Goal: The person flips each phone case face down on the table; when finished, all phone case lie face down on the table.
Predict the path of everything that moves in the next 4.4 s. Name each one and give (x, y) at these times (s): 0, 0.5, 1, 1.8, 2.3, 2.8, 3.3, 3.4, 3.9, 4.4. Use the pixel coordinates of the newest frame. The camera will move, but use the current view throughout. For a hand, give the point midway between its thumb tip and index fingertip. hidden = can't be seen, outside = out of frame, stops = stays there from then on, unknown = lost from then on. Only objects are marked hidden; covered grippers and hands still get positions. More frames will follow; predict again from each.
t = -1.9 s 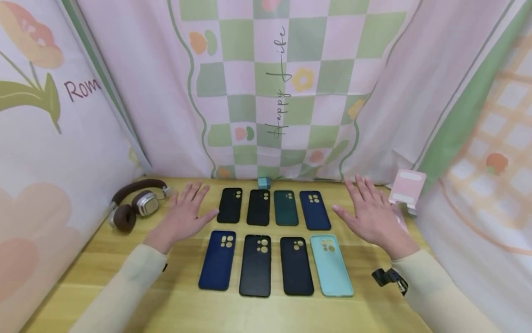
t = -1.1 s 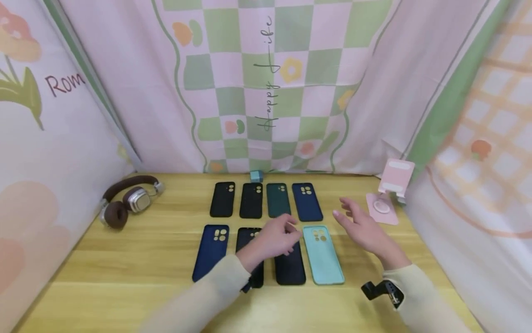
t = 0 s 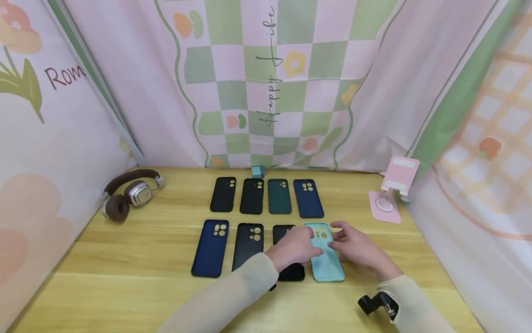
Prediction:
light blue phone case: (324, 252) (326, 234) (321, 225) (318, 222) (314, 225) (320, 226) (329, 241) (330, 243) (330, 248) (328, 250)
left hand: (329, 244) (329, 232) (327, 225) (331, 227) (333, 230) (322, 224) (329, 240) (331, 242) (334, 246) (318, 239)
right hand: (341, 234) (346, 222) (340, 211) (332, 197) (332, 205) (343, 201) (346, 216) (346, 219) (347, 228) (338, 229)

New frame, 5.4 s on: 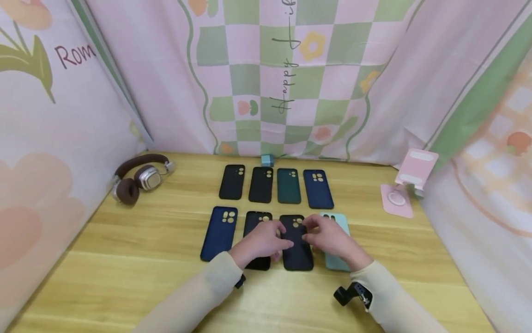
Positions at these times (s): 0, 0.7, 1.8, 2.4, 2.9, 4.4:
black phone case: (296, 242) (298, 229) (298, 218) (300, 217) (299, 216) (299, 235)
left hand: (301, 238) (300, 228) (309, 220) (310, 222) (302, 218) (304, 230)
right hand: (314, 230) (317, 223) (316, 198) (318, 199) (321, 200) (322, 223)

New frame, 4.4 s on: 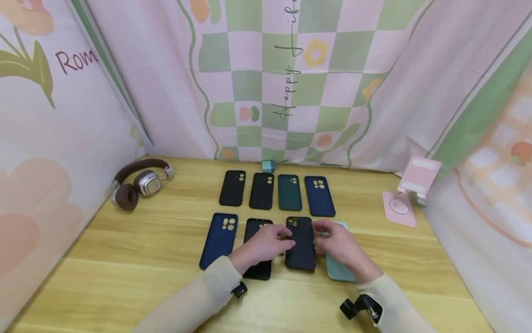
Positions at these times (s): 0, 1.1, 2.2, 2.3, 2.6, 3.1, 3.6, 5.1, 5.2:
glossy black phone case: (258, 249) (254, 248) (258, 229) (259, 228) (260, 225) (260, 224) (263, 238) (258, 240) (258, 241)
left hand: (305, 238) (264, 235) (263, 226) (262, 224) (263, 221) (270, 222) (274, 224) (262, 230) (262, 229)
right hand: (323, 231) (283, 231) (281, 216) (282, 215) (281, 209) (281, 199) (281, 207) (282, 220) (281, 221)

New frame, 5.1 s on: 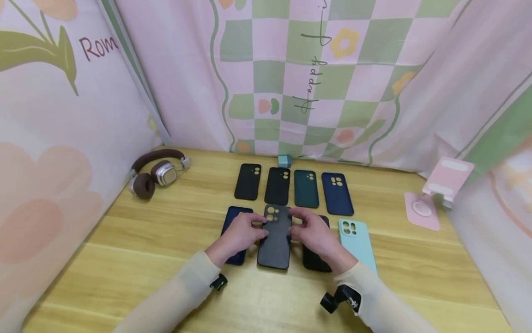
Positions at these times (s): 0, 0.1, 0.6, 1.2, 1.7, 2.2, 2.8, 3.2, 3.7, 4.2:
navy blue phone case: (235, 235) (235, 235) (235, 235) (233, 235) (233, 228) (240, 222) (244, 218) (247, 219) (247, 232) (242, 233)
left hand: (279, 227) (279, 226) (273, 224) (235, 221) (238, 224) (243, 218) (255, 225) (256, 221) (252, 223) (245, 224)
right hand: (300, 218) (299, 219) (290, 221) (257, 222) (253, 215) (262, 196) (263, 190) (266, 190) (272, 195) (271, 205)

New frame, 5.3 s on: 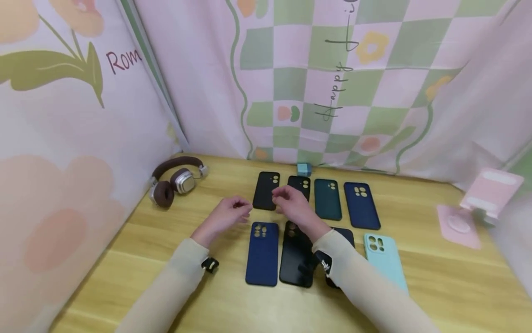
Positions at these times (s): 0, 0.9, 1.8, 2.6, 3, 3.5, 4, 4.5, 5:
black phone case: (266, 191) (265, 188) (272, 180) (278, 177) (271, 178) (264, 187) (264, 191) stops
left hand: (263, 207) (270, 188) (282, 180) (283, 183) (272, 181) (268, 183) (268, 182) (292, 190) (303, 196)
right hand: (284, 195) (277, 167) (286, 156) (291, 155) (288, 162) (286, 178) (286, 177) (305, 175) (309, 178)

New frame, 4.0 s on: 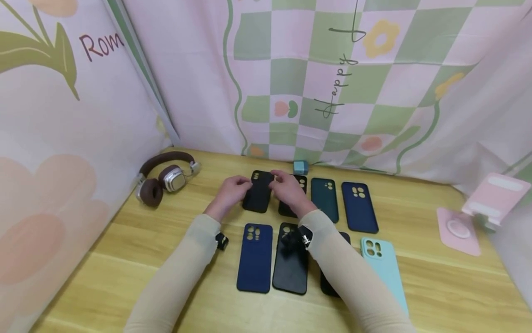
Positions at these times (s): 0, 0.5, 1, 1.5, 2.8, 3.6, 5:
black phone case: (292, 196) (292, 196) (297, 197) (295, 187) (291, 179) (289, 195) (289, 195)
left hand: (263, 182) (288, 191) (300, 197) (301, 187) (296, 185) (296, 190) (338, 197)
right hand: (282, 176) (302, 175) (306, 178) (308, 173) (311, 175) (313, 193) (336, 181)

